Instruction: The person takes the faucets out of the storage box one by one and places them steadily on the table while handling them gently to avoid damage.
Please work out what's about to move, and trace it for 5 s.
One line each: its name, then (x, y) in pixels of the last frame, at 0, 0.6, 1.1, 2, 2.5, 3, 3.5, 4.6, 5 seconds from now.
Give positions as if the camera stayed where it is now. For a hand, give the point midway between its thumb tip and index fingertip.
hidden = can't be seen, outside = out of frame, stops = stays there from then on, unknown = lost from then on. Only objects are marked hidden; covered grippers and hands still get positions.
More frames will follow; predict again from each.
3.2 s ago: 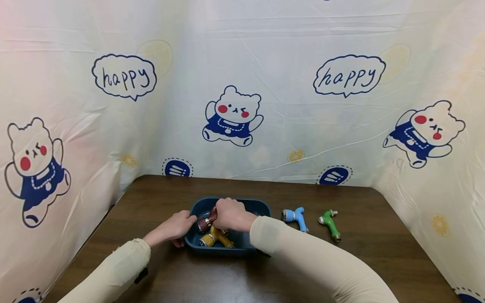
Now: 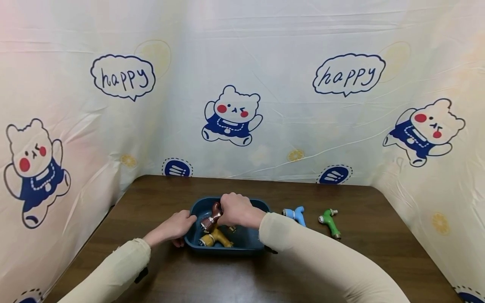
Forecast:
dark red faucet: (217, 215) (220, 215) (223, 215) (228, 215) (232, 215) (235, 214) (239, 213) (246, 215) (249, 215)
right hand: (213, 221) (216, 221) (219, 222) (225, 221) (230, 221) (233, 220) (236, 219) (244, 220) (247, 220)

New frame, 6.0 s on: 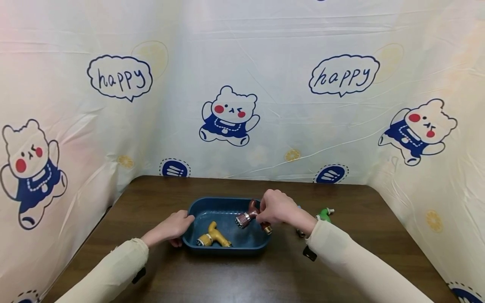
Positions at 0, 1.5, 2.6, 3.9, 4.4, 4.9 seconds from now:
dark red faucet: (254, 214) (265, 220) (275, 229) (287, 239) (293, 244) (296, 248)
right hand: (253, 220) (265, 228) (277, 238) (288, 250) (294, 255) (297, 261)

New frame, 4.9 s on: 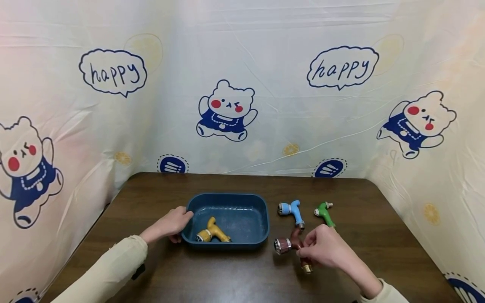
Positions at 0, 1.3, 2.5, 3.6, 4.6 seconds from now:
dark red faucet: (295, 243) (300, 252) stops
right hand: (296, 255) (300, 264) stops

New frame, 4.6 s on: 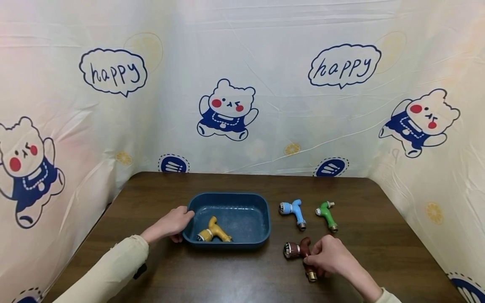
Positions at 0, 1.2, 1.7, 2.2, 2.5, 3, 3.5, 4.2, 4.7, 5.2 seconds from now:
right hand: (303, 264) (302, 263) (302, 263) (302, 263) (302, 263) (308, 253) (309, 238) (305, 222) (299, 214) (292, 212)

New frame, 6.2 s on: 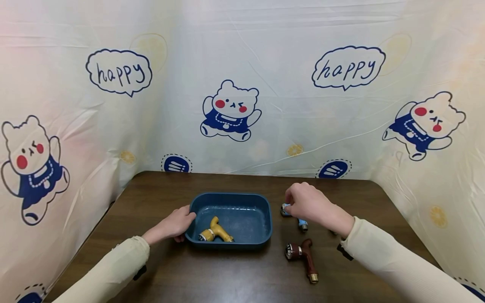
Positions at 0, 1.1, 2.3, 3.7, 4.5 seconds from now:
right hand: (279, 208) (265, 207) (250, 207) (237, 212) (231, 217)

